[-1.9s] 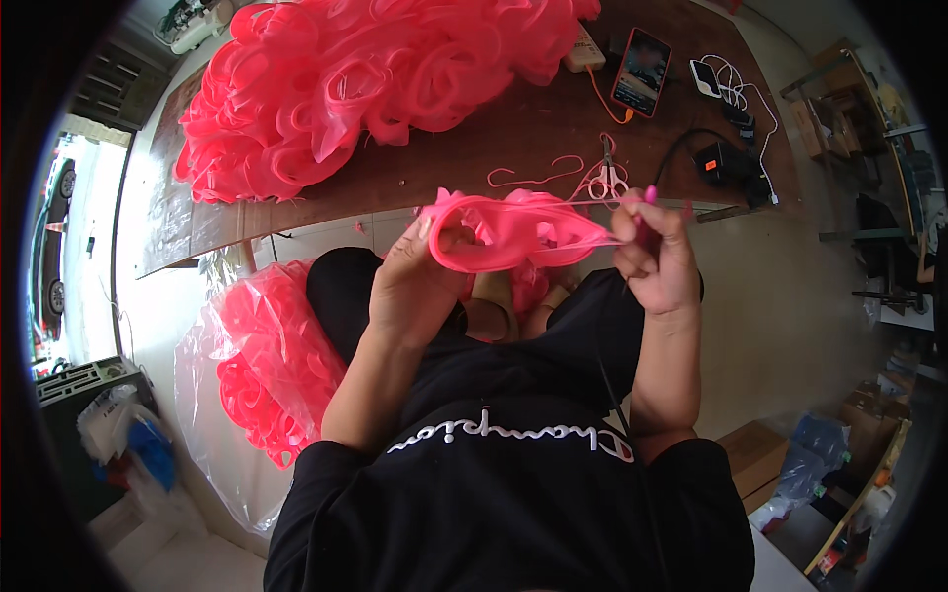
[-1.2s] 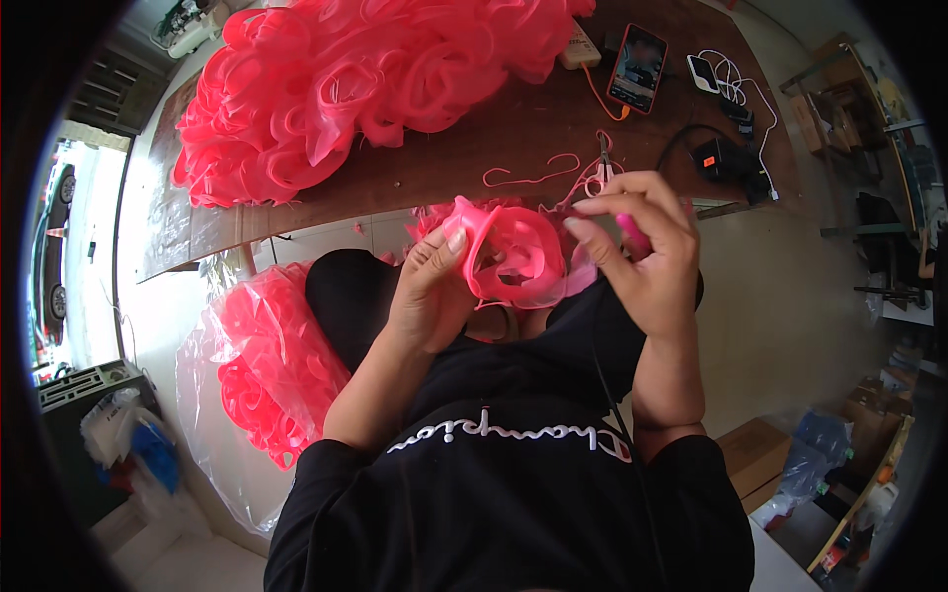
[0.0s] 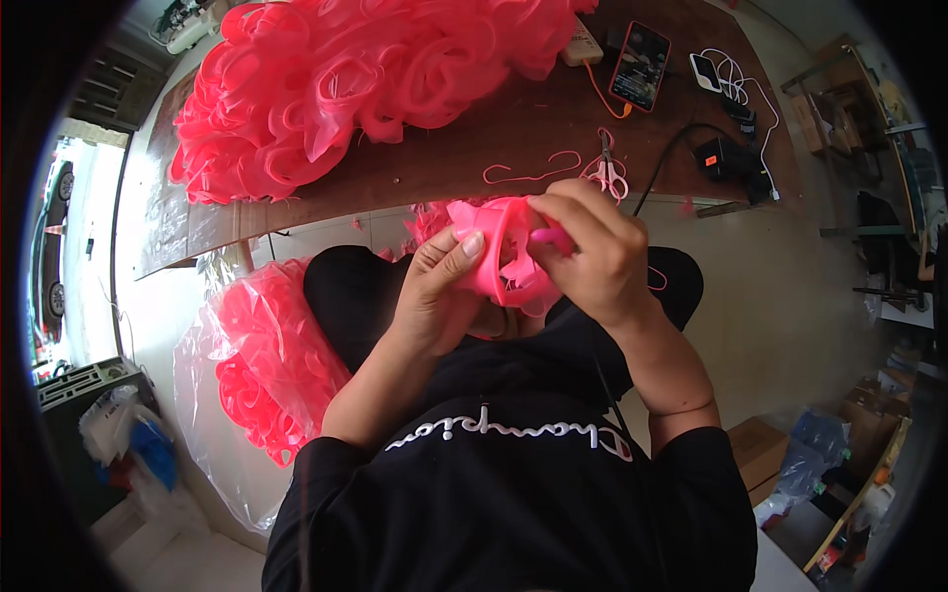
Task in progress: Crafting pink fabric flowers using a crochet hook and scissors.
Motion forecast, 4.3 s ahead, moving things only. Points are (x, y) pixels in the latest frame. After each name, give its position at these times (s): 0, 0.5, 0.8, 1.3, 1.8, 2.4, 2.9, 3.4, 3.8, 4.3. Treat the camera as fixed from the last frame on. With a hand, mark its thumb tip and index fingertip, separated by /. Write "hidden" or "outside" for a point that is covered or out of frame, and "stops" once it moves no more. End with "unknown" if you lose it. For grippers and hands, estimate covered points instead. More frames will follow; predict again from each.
pink rubbery molded piece: (504, 252) (523, 238) (520, 289) (525, 286) (517, 268) (481, 260) (490, 290) (484, 274) (418, 248) (418, 255)
small pink-handled scissors: (607, 167) (607, 167) (607, 167) (607, 167) (607, 167) (607, 166) (603, 164) (554, 278) (503, 328) (502, 332)
pink-handled crochet hook: (545, 235) (617, 229) (572, 281) (594, 303) (640, 279) (616, 177) (617, 174) (616, 301) (560, 372) (558, 374)
left hand: (469, 236)/(498, 218) (453, 227)/(502, 208) (463, 210)/(542, 236) (527, 279)/(553, 273) (509, 276)/(532, 251) (495, 247)/(514, 235) (487, 265)/(518, 259) (481, 241)/(522, 248) (421, 254)/(472, 227) (418, 272)/(464, 210)
right hand: (544, 224)/(543, 202) (578, 205)/(581, 201) (540, 260)/(541, 249) (570, 313)/(562, 302) (614, 282)/(600, 276) (606, 182)/(621, 178) (616, 183)/(624, 168) (596, 291)/(585, 256) (507, 377)/(524, 338) (515, 369)/(523, 337)

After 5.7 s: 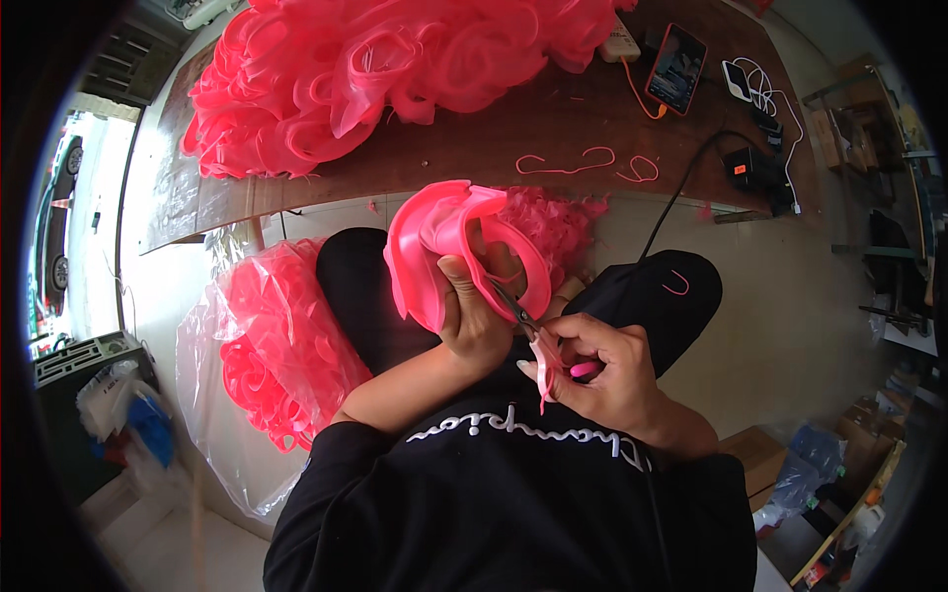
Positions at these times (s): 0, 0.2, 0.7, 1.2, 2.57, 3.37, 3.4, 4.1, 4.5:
pink rubbery molded piece: (453, 247) (453, 248) (476, 246) (470, 234) (376, 216) (489, 253) (485, 256) (514, 215) (529, 234)
small pink-handled scissors: (533, 329) (533, 329) (616, 305) (532, 226) (765, 215) (624, 146) (616, 149) (610, 154) (610, 154)
pink-handled crochet hook: (584, 369) (583, 366) (653, 320) (581, 250) (808, 233) (642, 152) (639, 150) (644, 180) (648, 213)
left hand: (442, 268)/(497, 224) (455, 267)/(491, 223) (443, 221)/(503, 213) (484, 225)/(519, 205) (328, 208)/(377, 153) (404, 256)/(451, 206) (395, 254)/(442, 211) (403, 184)/(500, 164) (515, 240)/(534, 209)
right hand: (530, 372)/(544, 332) (529, 369)/(543, 329) (604, 318)/(612, 284) (530, 256)/(547, 224) (783, 207)/(798, 205) (628, 157)/(637, 152) (627, 158)/(636, 153) (618, 188)/(586, 198) (618, 203)/(614, 201)

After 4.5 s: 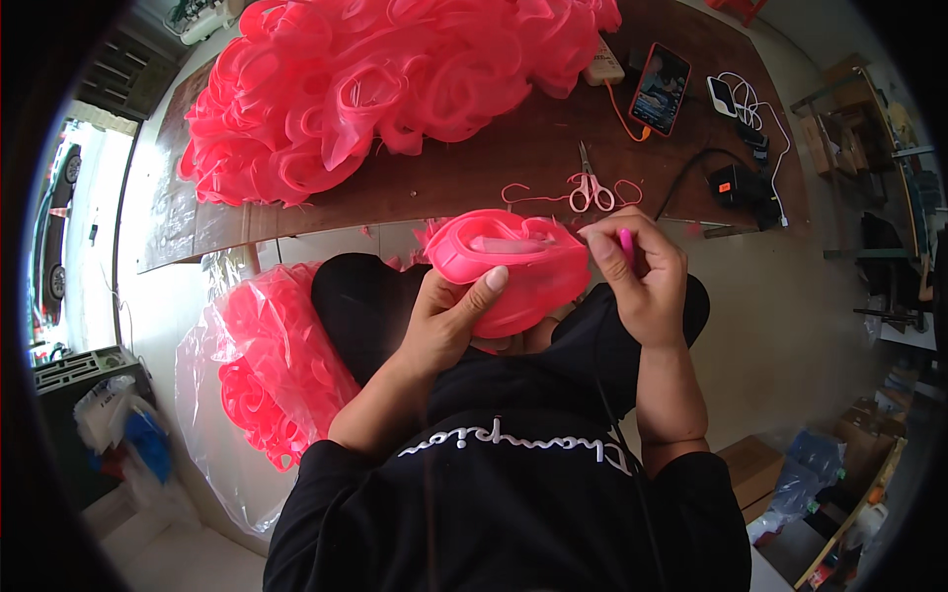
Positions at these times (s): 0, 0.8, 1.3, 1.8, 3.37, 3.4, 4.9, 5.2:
pink rubbery molded piece: (511, 266) (512, 286) (508, 307) (524, 305) (549, 341) (549, 342) (526, 291) (535, 306)
pink-handled crochet hook: (627, 243) (779, 233) (824, 233) (576, 310) (628, 219) (629, 216) (592, 281) (594, 280)
left hand: (497, 273)/(516, 241) (443, 277)/(482, 241) (427, 272)/(462, 257) (520, 298)/(530, 244) (548, 373)/(570, 358) (548, 375)/(570, 360) (543, 344)/(543, 329) (539, 329)/(548, 324)
right hand: (597, 234)/(593, 231) (770, 207)/(755, 202) (816, 206)/(805, 198) (566, 306)/(565, 277) (608, 219)/(621, 230) (613, 218)/(625, 225) (565, 291)/(579, 302) (564, 294)/(576, 310)

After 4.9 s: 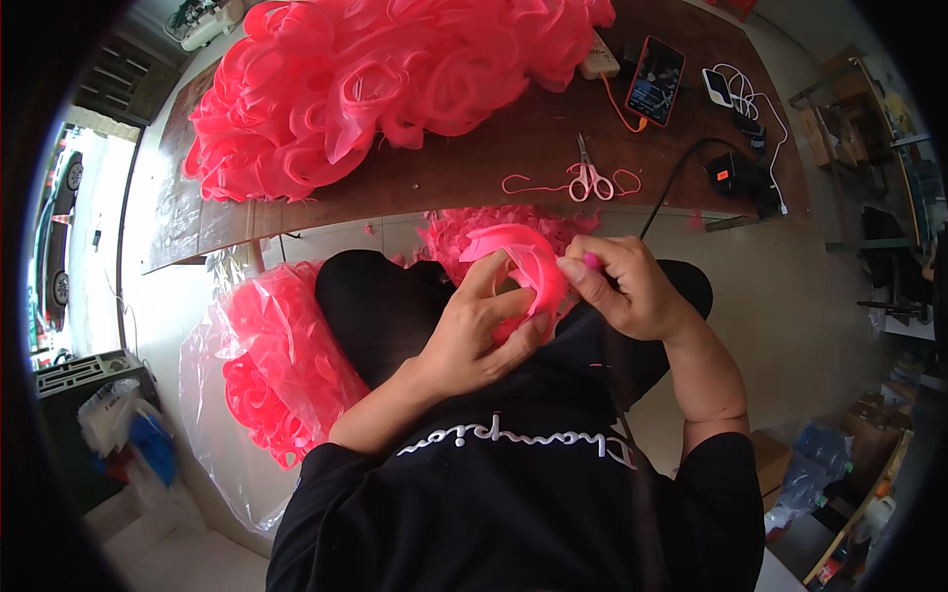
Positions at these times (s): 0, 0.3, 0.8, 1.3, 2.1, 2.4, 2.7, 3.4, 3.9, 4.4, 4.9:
pink rubbery molded piece: (526, 274) (535, 288) (492, 265) (460, 251) (463, 254) (466, 258) (465, 256) (461, 257) (479, 251) (479, 245) (485, 244)
small pink-handled scissors: (588, 170) (588, 170) (587, 168) (541, 242) (543, 252) (543, 254) (545, 256) (545, 256) (602, 168) (590, 172) (590, 172)
pink-handled crochet hook: (591, 262) (593, 261) (596, 177) (600, 271) (602, 283) (603, 285) (600, 288) (601, 288) (627, 178) (599, 209) (555, 257)
left hand: (544, 327)/(543, 313) (539, 310)/(548, 306) (502, 258)/(523, 248) (481, 237)/(491, 241) (497, 252)/(500, 253) (487, 248)/(497, 254) (482, 251)/(493, 257) (486, 249)/(497, 253) (502, 249)/(505, 257) (528, 266)/(509, 286) (526, 271)/(503, 291)
right hand: (564, 271)/(578, 284) (563, 274)/(576, 291) (588, 188)/(600, 179) (578, 264)/(571, 225) (588, 276)/(570, 237) (589, 280)/(571, 240) (586, 282)/(566, 241) (584, 282)/(565, 241) (614, 181)/(613, 158) (519, 257)/(550, 241) (543, 242)/(552, 232)

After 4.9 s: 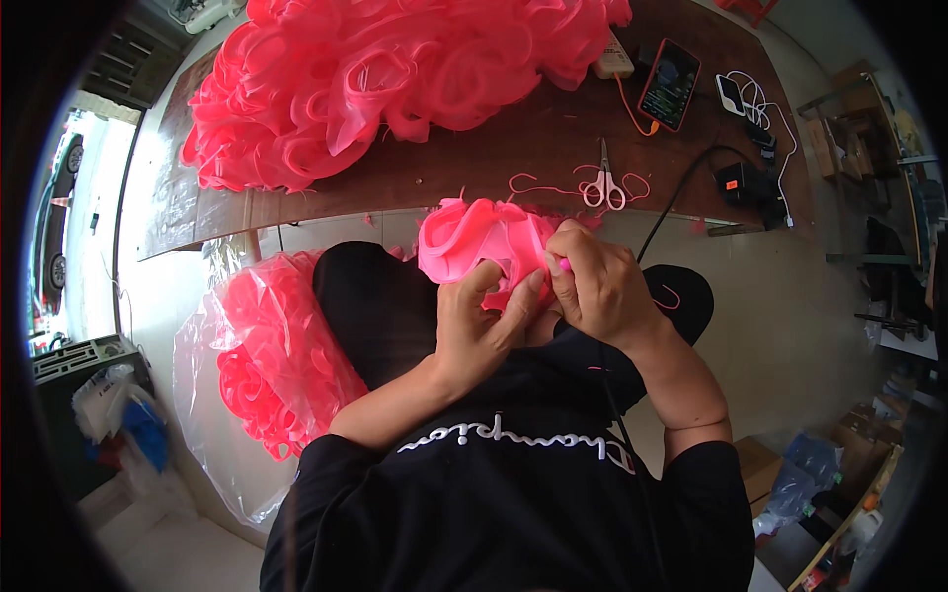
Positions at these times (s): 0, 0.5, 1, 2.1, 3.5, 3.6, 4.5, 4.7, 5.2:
pink rubbery molded piece: (492, 247) (473, 241) (514, 270) (533, 313) (531, 317) (531, 318) (533, 294) (511, 278) (538, 294)
pink-handled crochet hook: (563, 265) (650, 218) (575, 230) (601, 268) (579, 290) (580, 288) (671, 364) (700, 358) (648, 187)
left hand: (532, 277)/(507, 296) (398, 246)/(450, 196) (449, 256)/(495, 215) (492, 256)/(542, 247) (499, 265)/(542, 258) (499, 264)/(541, 258) (498, 244)/(527, 235) (476, 232)/(506, 218) (516, 265)/(547, 261)
right hand: (551, 248)/(562, 238) (630, 209)/(642, 209) (536, 229)/(547, 222) (584, 252)/(583, 237) (589, 277)/(581, 259) (592, 275)/(583, 258) (646, 303)/(639, 297) (690, 300)/(688, 292) (622, 188)/(638, 187)

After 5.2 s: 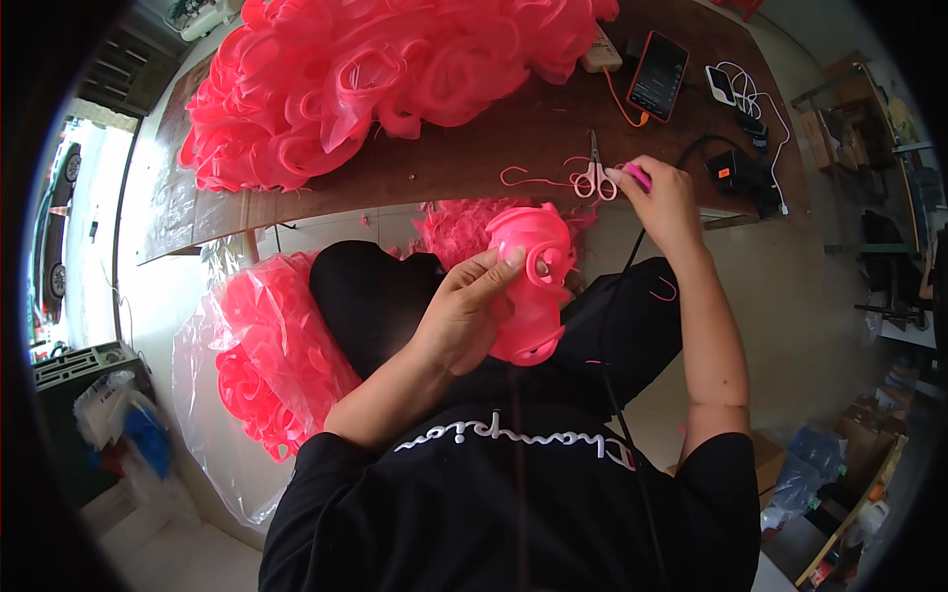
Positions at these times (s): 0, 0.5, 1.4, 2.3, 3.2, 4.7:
pink rubbery molded piece: (529, 281) (519, 316) (507, 349) (507, 359) (494, 341) (504, 369)
small pink-handled scissors: (595, 169) (596, 155) (565, 261) (547, 286) (547, 228) (561, 291)
pink-handled crochet hook: (638, 176) (618, 169) hidden hidden (609, 248) (624, 305)
left hand: (506, 252)/(538, 248) (497, 260)/(528, 268) (530, 296)/(551, 304) (527, 299)/(545, 320) (504, 273)/(506, 299) (521, 302)/(528, 327)
right hand: (613, 178)/(629, 177) (613, 176)/(623, 166) (631, 243)/(605, 225) (595, 267)/(571, 238) (589, 235)/(576, 196) (618, 274)/(593, 250)

